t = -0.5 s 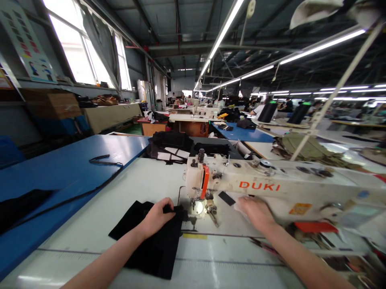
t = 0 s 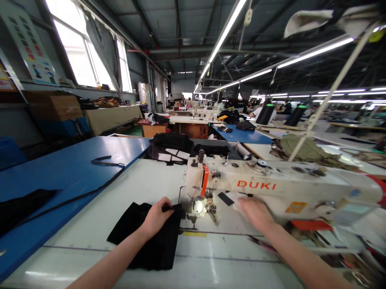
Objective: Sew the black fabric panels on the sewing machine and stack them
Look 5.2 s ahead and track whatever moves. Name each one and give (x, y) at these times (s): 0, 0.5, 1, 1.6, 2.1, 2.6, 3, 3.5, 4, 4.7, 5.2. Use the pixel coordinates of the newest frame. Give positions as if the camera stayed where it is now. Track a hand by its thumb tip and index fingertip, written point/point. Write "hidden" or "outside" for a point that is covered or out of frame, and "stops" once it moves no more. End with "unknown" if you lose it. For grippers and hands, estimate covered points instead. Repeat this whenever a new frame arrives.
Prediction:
black fabric panel: (148, 237) (147, 237) (146, 237) (146, 237) (148, 237) (147, 238) (156, 245) stops
left hand: (171, 211)/(170, 209) (170, 211)/(170, 209) (170, 211)/(170, 209) (170, 211)/(170, 209) (170, 211)/(170, 209) (169, 210)/(169, 206) (174, 209)/(175, 205) (177, 217)/(182, 213) (177, 215)/(182, 211) (187, 222)/(189, 222) (186, 229)/(193, 221)
right hand: (246, 206)/(241, 207) (252, 200)/(244, 197) (244, 212)/(239, 208) (244, 197)/(245, 203) (248, 202)/(245, 199) (193, 225)/(188, 225) (202, 228)/(194, 221) (198, 234)/(192, 231) (199, 233)/(192, 230) (196, 228)/(190, 226) (199, 235)/(192, 234)

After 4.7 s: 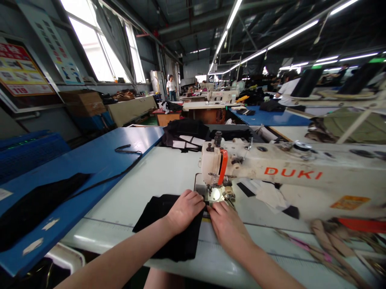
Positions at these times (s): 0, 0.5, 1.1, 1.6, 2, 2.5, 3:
black fabric panel: (171, 227) (171, 228) (173, 227) (179, 205) stops
left hand: (203, 208)/(206, 208) (202, 215)/(210, 207) (205, 219)/(210, 206) (206, 208)/(212, 195) stops
right hand: (213, 215)/(207, 212) (216, 222)/(209, 220) (213, 211)/(209, 210) (216, 201)/(211, 201) (216, 201)/(212, 201) (217, 204)/(212, 204) (217, 203)/(212, 205)

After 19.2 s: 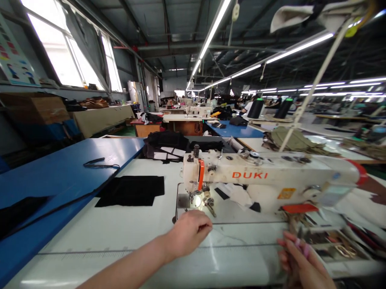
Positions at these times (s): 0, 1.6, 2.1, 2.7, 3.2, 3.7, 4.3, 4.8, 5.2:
pink-handled scissors: (300, 249) (286, 233) (286, 233) hidden hidden hidden hidden hidden hidden
left hand: (211, 226)/(212, 233) (199, 221)/(199, 225) (186, 213)/(185, 216) (186, 201)/(190, 202) stops
right hand: (281, 240)/(281, 236) (249, 243)/(244, 226) unknown

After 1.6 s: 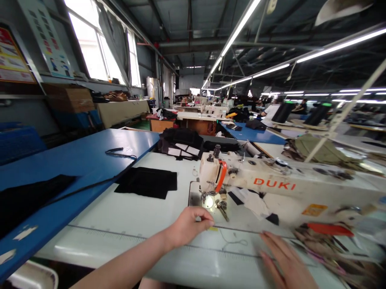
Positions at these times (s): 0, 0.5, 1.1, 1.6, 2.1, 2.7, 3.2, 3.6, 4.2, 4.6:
left hand: (214, 224)/(213, 228) (201, 213)/(199, 216) (198, 201)/(202, 202) (198, 201)/(203, 202) (197, 201)/(203, 201) (198, 199)/(203, 200) (197, 200)/(202, 200) (197, 199)/(202, 200) (198, 199)/(203, 201) (202, 198)/(205, 200)

